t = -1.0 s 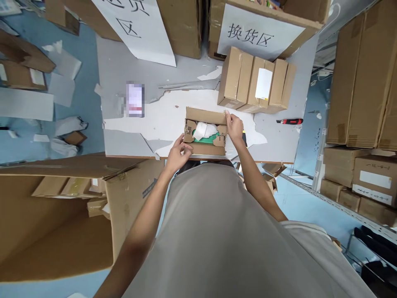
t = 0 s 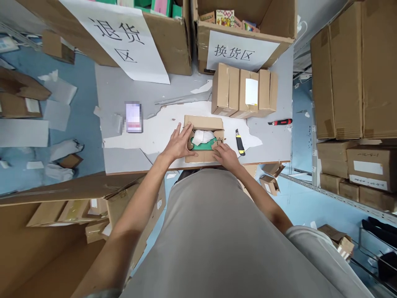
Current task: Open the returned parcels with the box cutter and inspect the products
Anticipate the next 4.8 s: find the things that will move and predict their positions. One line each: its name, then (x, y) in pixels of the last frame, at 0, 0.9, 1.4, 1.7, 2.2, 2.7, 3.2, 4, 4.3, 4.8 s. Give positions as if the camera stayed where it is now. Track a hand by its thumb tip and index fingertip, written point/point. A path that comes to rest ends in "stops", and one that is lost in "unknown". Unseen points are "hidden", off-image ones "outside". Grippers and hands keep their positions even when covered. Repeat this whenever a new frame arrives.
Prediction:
slit-open cardboard parcel: (204, 139) (200, 141) (200, 141) (200, 141) (201, 141) (201, 137) (200, 137) (193, 138) stops
green and pink product box: (205, 146) (205, 146) (205, 146) (205, 143) (199, 144) (196, 144) (195, 141) (204, 132) (201, 135) (209, 134)
crumpled white packing paper: (202, 137) (198, 126) (191, 115) stops
left hand: (196, 156)/(193, 124) (190, 131)/(193, 126) (189, 136)/(194, 135) (199, 150)/(203, 150) (192, 150)/(189, 132) (196, 155)/(191, 127) (197, 156)/(189, 126) (190, 154)/(194, 142) (194, 159)/(192, 142) (207, 159)/(195, 146)
right hand: (214, 154)/(212, 150) (200, 131)/(198, 131) (197, 118)/(194, 113) (210, 148)/(210, 150) (215, 146)/(211, 138) (203, 145)/(199, 141) (204, 145)/(199, 137) (195, 141)/(214, 133) (196, 142)/(210, 133) (211, 121)/(213, 109)

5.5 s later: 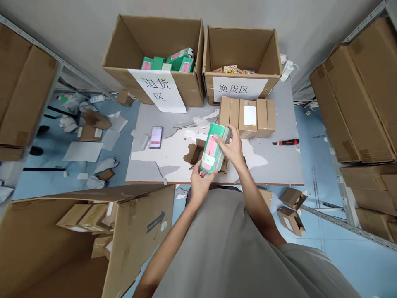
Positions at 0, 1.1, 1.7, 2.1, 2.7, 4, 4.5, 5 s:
green and pink product box: (215, 148) (220, 150) (220, 150) (222, 152) (221, 150) (207, 164) (216, 157) (217, 145)
left hand: (216, 170)/(205, 160) (212, 168)/(208, 165) (214, 169)/(206, 164) (215, 170)/(207, 168) (209, 165)/(209, 166) (203, 145)/(203, 149) (202, 155)/(202, 150) (209, 146)/(202, 140)
right hand: (217, 135)/(223, 125) (221, 135)/(224, 127) (221, 132)/(225, 127) (225, 133)/(224, 128) (221, 137)/(225, 129) (201, 193)/(196, 199) (211, 172)/(211, 162) (229, 124)/(221, 131)

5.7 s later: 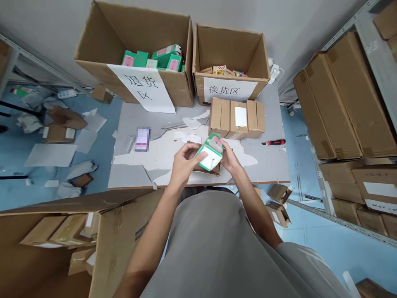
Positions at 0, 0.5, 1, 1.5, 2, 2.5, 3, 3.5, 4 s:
slit-open cardboard parcel: (210, 170) (210, 170) (210, 170) (210, 170) (180, 152) (192, 155) (202, 156) (205, 156) (195, 155)
green and pink product box: (210, 153) (210, 148) (184, 122) (159, 42) (127, 63) stops
crumpled white packing paper: (194, 138) (194, 138) (194, 138) (194, 138) (188, 142) (198, 144) (174, 133) (205, 160) (192, 151)
left hand: (207, 153)/(198, 149) (198, 154)/(202, 151) (162, 125)/(162, 123) (124, 42)/(124, 41) (180, 145)/(179, 138) (195, 144)/(199, 144) (179, 137)/(178, 138) (201, 164)/(204, 155) (174, 129)/(177, 126)
right hand: (220, 138)/(216, 142) (217, 131)/(213, 133) (177, 123)/(184, 116) (134, 48)/(150, 51) (198, 143)/(204, 146) (222, 148)/(225, 150) (224, 155)/(222, 156) (223, 151)/(221, 151) (192, 127)/(196, 123)

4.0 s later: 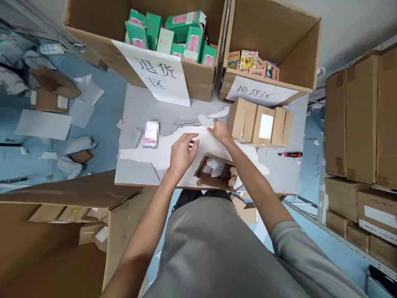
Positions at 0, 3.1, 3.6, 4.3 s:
slit-open cardboard parcel: (218, 173) (262, 246) (253, 196) (253, 196)
left hand: (197, 140)/(200, 136) (263, 251)/(270, 243) (258, 229)/(259, 224) (211, 183)/(210, 174)

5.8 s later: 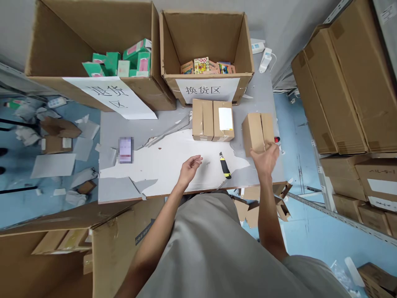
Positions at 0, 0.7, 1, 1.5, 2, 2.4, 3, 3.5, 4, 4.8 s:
sealed brown cardboard parcel: (259, 134) (182, 170) (187, 169) (188, 165) (190, 169) (189, 167) (188, 171) (192, 172) (188, 171) (195, 172)
left hand: (201, 163)/(201, 157) (169, 182)/(169, 167) (172, 182)/(168, 166) (173, 178)/(174, 170) (168, 175)/(174, 176) (174, 184)/(176, 180) (167, 175)/(171, 176) (174, 186)/(174, 175) (169, 176)/(172, 176) (179, 184)/(181, 180)
right hand: (252, 150)/(266, 142) (197, 185)/(190, 168) (198, 182)/(202, 158) (199, 174)/(203, 167) unknown

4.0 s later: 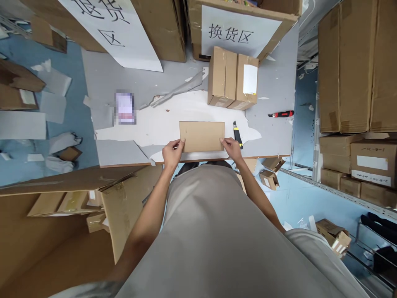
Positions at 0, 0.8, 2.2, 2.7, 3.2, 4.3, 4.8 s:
sealed brown cardboard parcel: (202, 137) (209, 138) (192, 138) (175, 139) (204, 137) stops
sealed brown cardboard parcel: (223, 77) (223, 77) (223, 77) (223, 77) (223, 77) (223, 77) (231, 78)
left hand: (183, 140)/(184, 141) (198, 148)/(197, 144) (174, 147)/(170, 143) (167, 142)/(165, 143) (191, 144)/(186, 143) (199, 104)/(191, 99) unknown
right hand: (220, 138)/(220, 146) (229, 140)/(227, 142) (205, 154)/(203, 148) (174, 171)/(164, 157) (220, 154)/(217, 146) (246, 110)/(251, 109) unknown

